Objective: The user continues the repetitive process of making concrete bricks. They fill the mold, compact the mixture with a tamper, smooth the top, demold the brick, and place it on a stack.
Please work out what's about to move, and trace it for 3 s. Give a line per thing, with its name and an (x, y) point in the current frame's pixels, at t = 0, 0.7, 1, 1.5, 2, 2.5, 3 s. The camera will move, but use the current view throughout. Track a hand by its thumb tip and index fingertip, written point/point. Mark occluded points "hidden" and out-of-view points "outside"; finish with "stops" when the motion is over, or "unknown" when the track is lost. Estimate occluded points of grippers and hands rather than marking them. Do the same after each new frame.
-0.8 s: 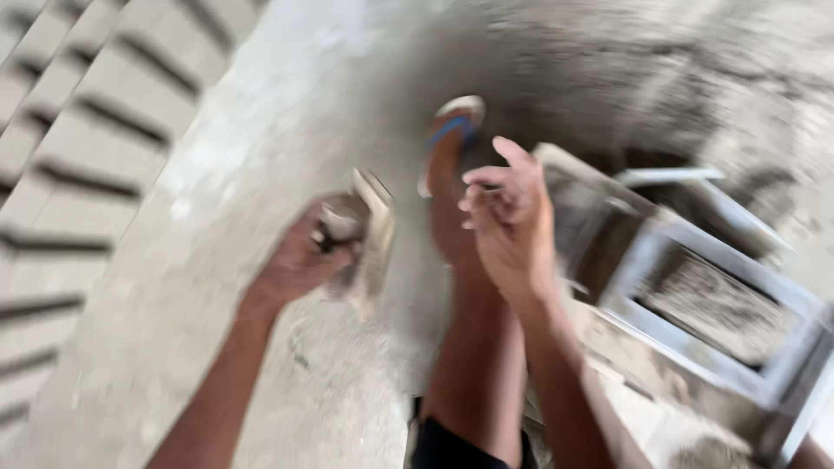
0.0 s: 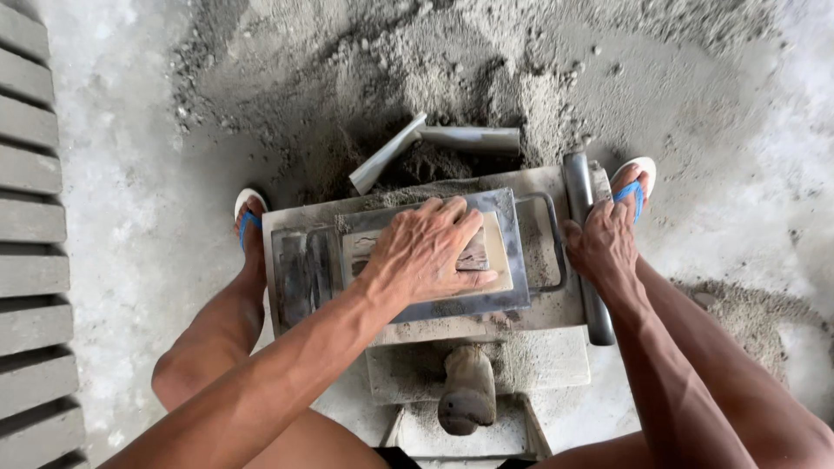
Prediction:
wooden press block: (430, 258) (434, 278) (401, 262) (406, 269) (408, 269) (417, 270) (421, 266)
metal pipe: (588, 248) (562, 308) (474, 358) (456, 347) (482, 304) (549, 358) (531, 284)
left hand: (495, 290)/(470, 239) (474, 303)/(446, 235) (385, 323)/(369, 245) (390, 326)/(376, 251) (386, 325)/(373, 253) (425, 318)/(404, 238) (455, 298)/(435, 253)
right hand: (563, 233)/(607, 215) (543, 293)/(552, 241) (450, 304)/(445, 329) (444, 315)/(433, 335) (461, 323)/(437, 342) (540, 328)/(525, 360) (569, 313)/(571, 313)

